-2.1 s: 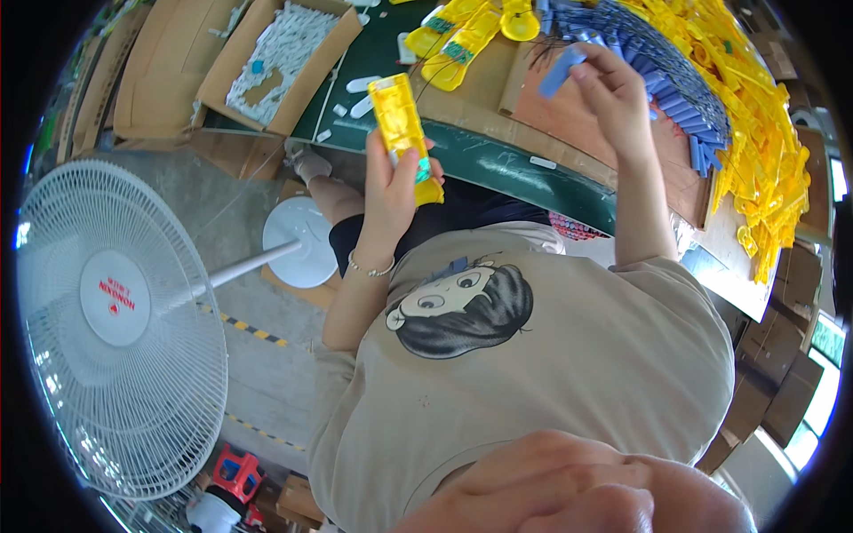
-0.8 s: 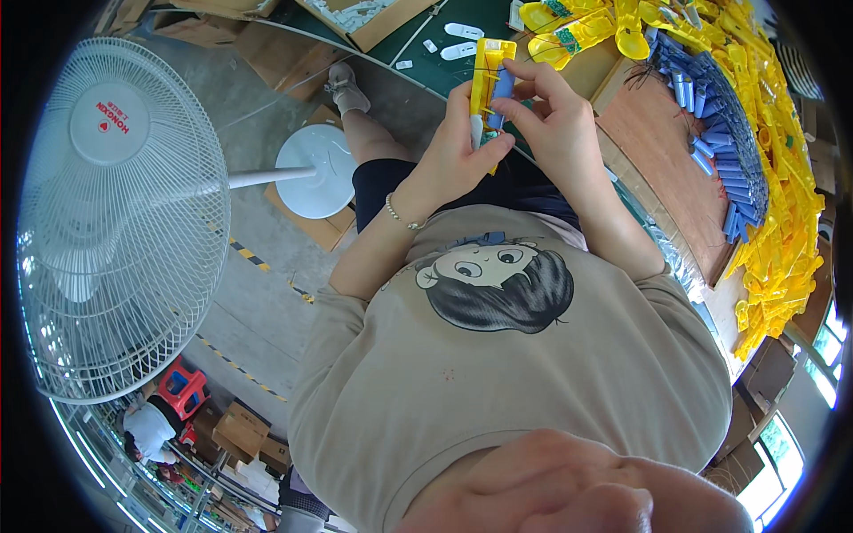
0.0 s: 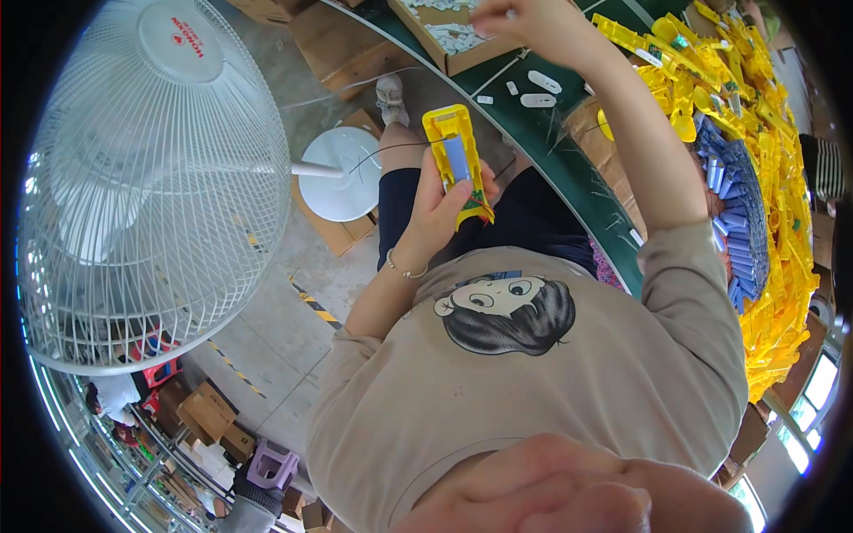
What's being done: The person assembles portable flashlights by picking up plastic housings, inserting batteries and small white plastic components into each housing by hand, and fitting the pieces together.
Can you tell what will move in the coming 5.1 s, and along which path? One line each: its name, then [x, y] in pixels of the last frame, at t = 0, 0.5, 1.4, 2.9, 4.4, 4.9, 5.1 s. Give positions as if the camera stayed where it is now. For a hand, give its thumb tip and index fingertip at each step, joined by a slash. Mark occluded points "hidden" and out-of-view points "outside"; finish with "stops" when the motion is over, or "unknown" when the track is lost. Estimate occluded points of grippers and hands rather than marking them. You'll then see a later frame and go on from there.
yellow flashlight housing: [457, 163] [422, 154] [471, 110] [554, 56] hidden hidden hidden
blue cylindrical battery: [457, 159] [418, 154] [468, 107] [591, 42] hidden hidden hidden
small white plastic clip: hidden [448, 4] [534, 134] hidden hidden hidden hidden
yellow flashlight housing: hidden hidden hidden hidden [648, 42] [648, 42] [630, 34]
left hand: [472, 183]/[468, 151] [452, 174]/[432, 140] [518, 131]/[482, 96] [494, 120]/[499, 94] unknown
right hand: [481, 27]/[481, 15] [462, 2]/[460, 9] [546, 127]/[549, 142] [627, 24]/[614, 33] [730, 64]/[715, 117] [657, 30]/[664, 37] [628, 51]/[639, 32]

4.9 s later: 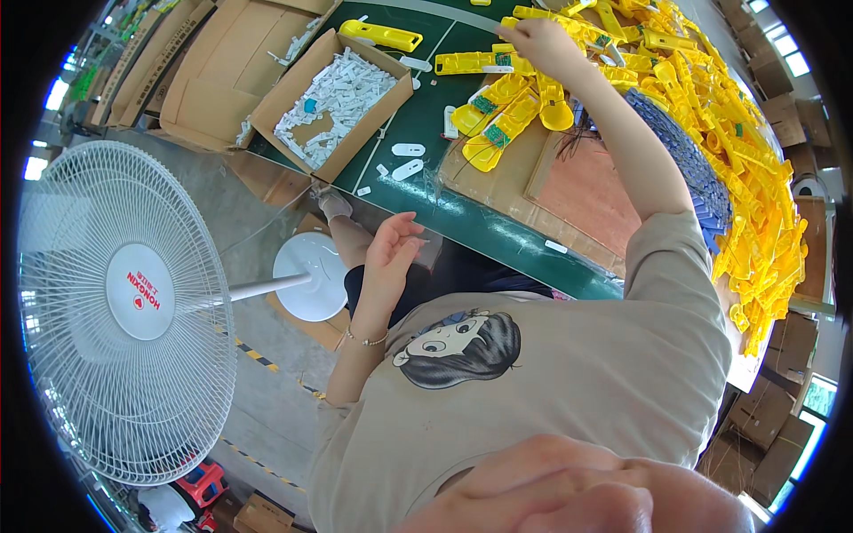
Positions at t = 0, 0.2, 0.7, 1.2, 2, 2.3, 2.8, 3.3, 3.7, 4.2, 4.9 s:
yellow flashlight housing: [480, 63] [471, 60] [417, 91] [326, 137] [351, 160] [410, 183] [446, 205] [442, 240] [441, 259] [453, 308] [425, 224]
white wired light panel: hidden hidden hidden [442, 239] [516, 140] [443, 141] [436, 160] [428, 179] [436, 201] [430, 271] hidden
left hand: [415, 243]/[415, 215] [414, 246]/[411, 219] [454, 170]/[412, 111] [324, 154]/[363, 107] [337, 175]/[370, 154] [389, 194]/[420, 171] [428, 212]/[460, 194] [411, 217]/[402, 199] [445, 246]/[433, 230] [454, 300]/[457, 235] [452, 269]/[425, 193]
right hand: [498, 37]/[512, 38] [488, 71]/[493, 45] [426, 125]/[445, 73] [424, 236]/[418, 234] [508, 152]/[490, 141] [457, 139]/[452, 136] [451, 141]/[462, 136] [455, 190]/[439, 173] [457, 205]/[430, 194] [444, 256]/[435, 262] [429, 203]/[429, 174]

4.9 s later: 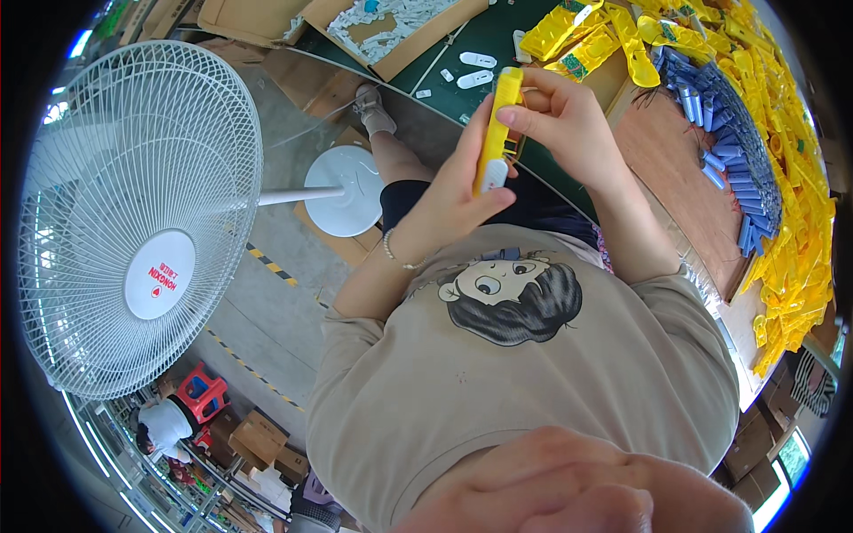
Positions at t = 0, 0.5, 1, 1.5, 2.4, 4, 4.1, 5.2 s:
yellow flashlight housing: [500, 131] [485, 112] [474, 104] [470, 117] [501, 123] [433, 141] [429, 141] [389, 31]
blue cylindrical battery: hidden hidden hidden [683, 93] [514, 117] [405, 130] [402, 131] [348, 48]
left hand: [518, 189]/[496, 103] [485, 148]/[471, 99] [492, 132]/[478, 93] [486, 135]/[488, 102] [505, 148]/[497, 108] [418, 147]/[415, 131] [414, 148]/[411, 131] [402, 52]/[347, 34]
right hand: [504, 111]/[502, 85] [501, 127]/[505, 123] [496, 166]/[506, 154] [677, 93]/[688, 87] [528, 113]/[528, 95] [388, 26]/[399, 19] [390, 29]/[399, 21] [421, 13]/[406, 7]

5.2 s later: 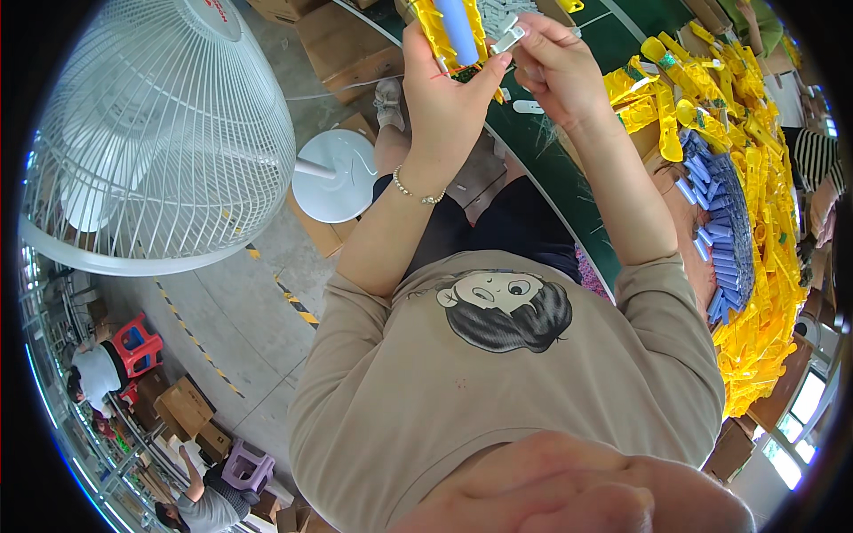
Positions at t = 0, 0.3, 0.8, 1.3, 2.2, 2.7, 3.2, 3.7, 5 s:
yellow flashlight housing: [456, 33] [453, 40] [491, 87] [524, 127] [604, 42] [643, 3] [643, 3] hidden hidden
blue cylindrical battery: [457, 29] [451, 37] [503, 76] [537, 116] hidden hidden hidden hidden hidden
small white plastic clip: [509, 39] [508, 51] [563, 73] [556, 78] hidden hidden hidden hidden hidden
yellow flashlight housing: hidden hidden [671, 64] [671, 64] [671, 64] [671, 64] [598, 61] [599, 64] [542, 115]
white wired light panel: hidden hidden hidden hidden hidden hidden hidden [565, 214] [659, 148]
left hand: [506, 56]/[461, 17] [504, 69]/[458, 31] [528, 110]/[508, 78] [547, 149]/[534, 117] [548, 133]/[544, 93] [537, 133]/[541, 105] [535, 124]/[543, 99] [594, 134]/[601, 75] [531, 127]/[544, 118]
right hand: [522, 30]/[510, 19] [515, 49]/[503, 32] [568, 80]/[557, 73] [572, 91]/[564, 83] outside [655, 21]/[657, 23] [636, 88]/[622, 56] [610, 145]/[624, 103] [663, 143]/[662, 130]

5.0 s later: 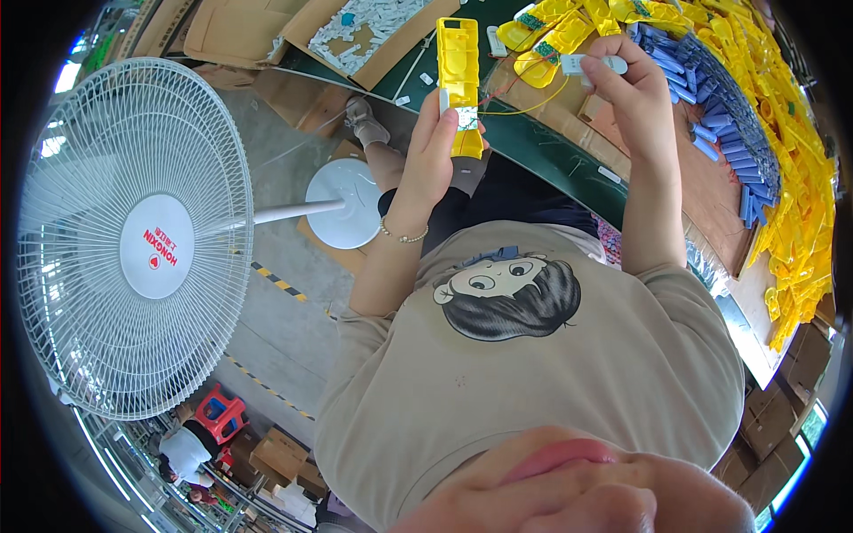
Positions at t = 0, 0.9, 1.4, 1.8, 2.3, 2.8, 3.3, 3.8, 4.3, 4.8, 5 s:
yellow flashlight housing: [460, 91] [511, 114] [525, 129] [521, 170] [527, 166] [513, 174] [485, 112] [470, 114] [494, 121] [496, 118] [494, 127]
white wired light panel: [593, 65] [540, 77] [525, 93] [512, 106] [523, 118] [513, 123] hidden hidden hidden hidden hidden
blue cylindrical battery: hidden hidden hidden hidden hidden hidden hidden hidden [591, 105] [505, 121] [497, 127]
left hand: [452, 108]/[467, 90] [502, 146]/[508, 123] [517, 160]/[525, 132] [502, 141]/[493, 99] [507, 144]/[506, 130] [519, 163]/[521, 105] [494, 136]/[482, 96] [489, 133]/[481, 103] [508, 145]/[503, 107] [506, 155]/[495, 109] [502, 157]/[490, 113]
right hand: [592, 58]/[589, 44] [558, 80]/[543, 72] [535, 76]/[539, 67] [535, 128]/[524, 94] [549, 125]/[523, 95] [535, 120]/[509, 98] [512, 134]/[517, 125] [624, 88]/[622, 72] [603, 105]/[601, 75] [515, 122]/[515, 96] [506, 117]/[506, 93]

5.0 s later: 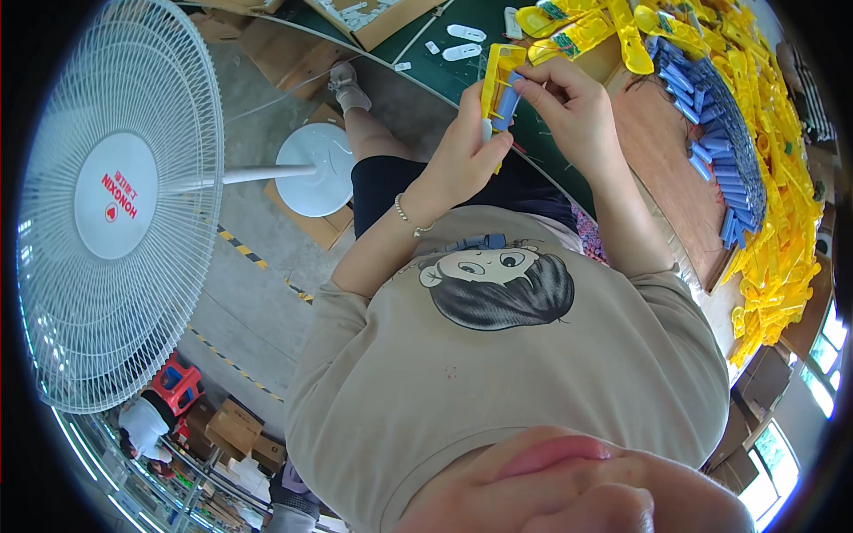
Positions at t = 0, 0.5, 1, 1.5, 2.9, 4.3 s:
yellow flashlight housing: [500, 104] [423, 103] [382, 111] [368, 114] hidden [414, 106]
blue cylindrical battery: [507, 103] [427, 93] [387, 100] [364, 103] hidden [406, 101]
left hand: [505, 134]/[499, 89] [442, 115]/[433, 91] [397, 116]/[394, 101] [381, 118]/[375, 101] unknown
right hand: [518, 94]/[522, 71] [423, 70]/[412, 73] [380, 52]/[383, 48] [376, 1]/outside outside [483, 121]/[487, 125]

